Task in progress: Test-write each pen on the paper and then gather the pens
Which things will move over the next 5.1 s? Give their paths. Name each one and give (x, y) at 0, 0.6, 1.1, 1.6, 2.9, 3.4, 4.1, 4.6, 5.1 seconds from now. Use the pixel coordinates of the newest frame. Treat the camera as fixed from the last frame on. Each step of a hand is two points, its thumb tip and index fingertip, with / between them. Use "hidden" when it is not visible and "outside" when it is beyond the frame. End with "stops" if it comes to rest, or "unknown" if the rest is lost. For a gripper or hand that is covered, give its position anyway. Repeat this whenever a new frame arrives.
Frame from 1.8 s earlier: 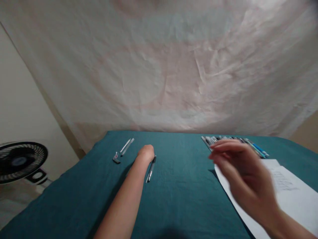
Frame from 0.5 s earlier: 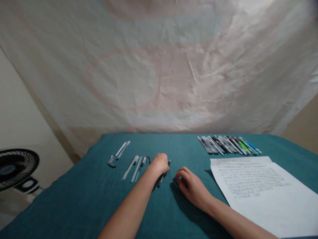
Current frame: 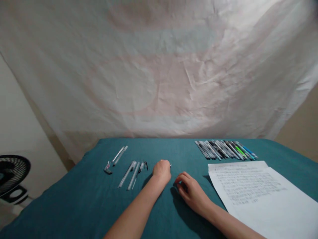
clear pen with black grip: (168, 169) (175, 163) (181, 163) (180, 162) (180, 163) (178, 160) (184, 163) stops
thin ink refill: hidden hidden hidden (202, 148) (191, 156) hidden hidden hidden hidden
small black pen tip: hidden hidden hidden (185, 175) (185, 175) (189, 166) (197, 153) (194, 156) (193, 156)
left hand: (167, 172)/(168, 169) (177, 166)/(178, 167) (188, 166)/(187, 166) (186, 164)/(187, 163) (185, 166)/(187, 164) (183, 162)/(185, 162) (191, 166)/(192, 166) stops
right hand: (182, 185)/(176, 184) (183, 179)/(179, 179) (189, 163)/(185, 166) (217, 142)/(216, 144) (198, 153)/(196, 155) (187, 175)/(184, 178) (199, 152)/(196, 151) (196, 155)/(192, 154) (196, 156)/(192, 155)

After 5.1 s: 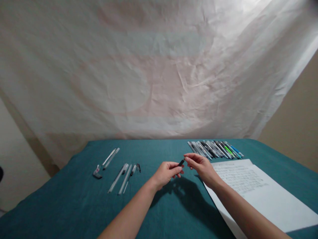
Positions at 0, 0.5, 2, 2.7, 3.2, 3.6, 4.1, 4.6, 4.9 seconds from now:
clear pen with black grip: (177, 166) (178, 165) (180, 166) (181, 165) (182, 164) (182, 163) (218, 146) (231, 164) (225, 160)
left hand: (184, 168)/(186, 170) (184, 168)/(187, 169) (184, 168)/(187, 170) (184, 167)/(187, 171) (185, 167)/(188, 167) (186, 167)/(187, 168) (193, 173)/(195, 172) (208, 199)/(213, 188) (213, 209)/(218, 194)
right hand: (187, 158)/(184, 157) (186, 158)/(186, 161) (188, 158)/(183, 160) (188, 158)/(182, 158) (188, 158)/(183, 158) (186, 169)/(179, 162) (214, 150)/(209, 147) (226, 164)/(220, 157) (222, 160)/(215, 155)

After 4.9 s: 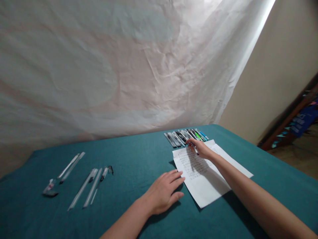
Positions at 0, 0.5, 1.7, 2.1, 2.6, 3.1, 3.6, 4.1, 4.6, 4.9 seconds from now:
clear pen with black grip: (194, 147) (207, 149) (224, 163) (223, 163) (224, 162) (224, 163) (226, 161) (178, 171) (165, 179) (166, 180)
right hand: (192, 148)/(186, 145) (199, 150)/(194, 147) (212, 163)/(215, 167) (213, 163)/(215, 167) (212, 163)/(215, 167) (213, 163)/(215, 168) (213, 162)/(215, 166) (168, 174)/(167, 176) (156, 180)/(154, 183) (157, 180)/(155, 183)

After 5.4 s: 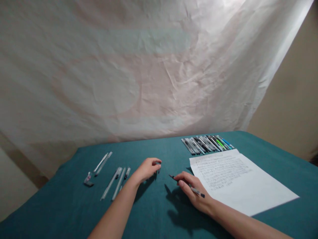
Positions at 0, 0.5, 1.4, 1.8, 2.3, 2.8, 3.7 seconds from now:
clear pen with black grip: (188, 187) (188, 185) (185, 185) (186, 188) (182, 186) (177, 169) (183, 145)
clear pen cap with black clip: (157, 163) (168, 163) (170, 165) (170, 167) (167, 166) hidden hidden
left hand: (158, 166)/(159, 163) (167, 163)/(169, 160) (173, 165)/(173, 163) (176, 166)/(175, 165) (172, 165)/(172, 163) (164, 160)/(162, 158) (164, 160)/(163, 159)
right hand: (180, 184)/(176, 184) (183, 181)/(182, 181) (182, 180)/(179, 180) (182, 182)/(177, 183) (179, 183)/(175, 182) (185, 174)/(182, 171) (187, 149)/(189, 148)

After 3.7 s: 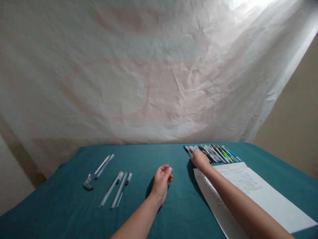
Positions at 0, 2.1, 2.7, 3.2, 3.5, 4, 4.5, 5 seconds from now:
clear pen barrel: (120, 191) hidden (167, 182) (163, 183) (161, 180) (158, 175) (143, 170) (146, 170)
thin ink refill: (122, 193) (122, 193) (122, 193) (122, 193) (122, 193) (169, 174) (172, 178) (172, 179)
right hand: (193, 158)/(195, 157) (181, 196)/(177, 194) (177, 199)/(170, 183) (178, 194)/(172, 187) (178, 198)/(170, 188) (183, 196)/(175, 189) (186, 191)/(181, 187) (186, 194)/(180, 189)

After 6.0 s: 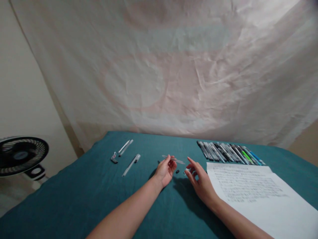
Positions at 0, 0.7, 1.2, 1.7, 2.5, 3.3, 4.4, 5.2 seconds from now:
small black pen tip: (177, 171) (183, 167) (188, 164) (191, 163) (191, 164) (191, 166) hidden hidden
left hand: (170, 156)/(172, 158) (168, 156)/(170, 157) (172, 158)/(172, 159) (174, 160)/(176, 161) (175, 160)/(176, 160) stops
right hand: (188, 172)/(186, 160) (180, 182)/(174, 180) (191, 170)/(187, 165) (193, 168)/(192, 165) (193, 169)/(190, 165) (193, 168)/(191, 169) stops

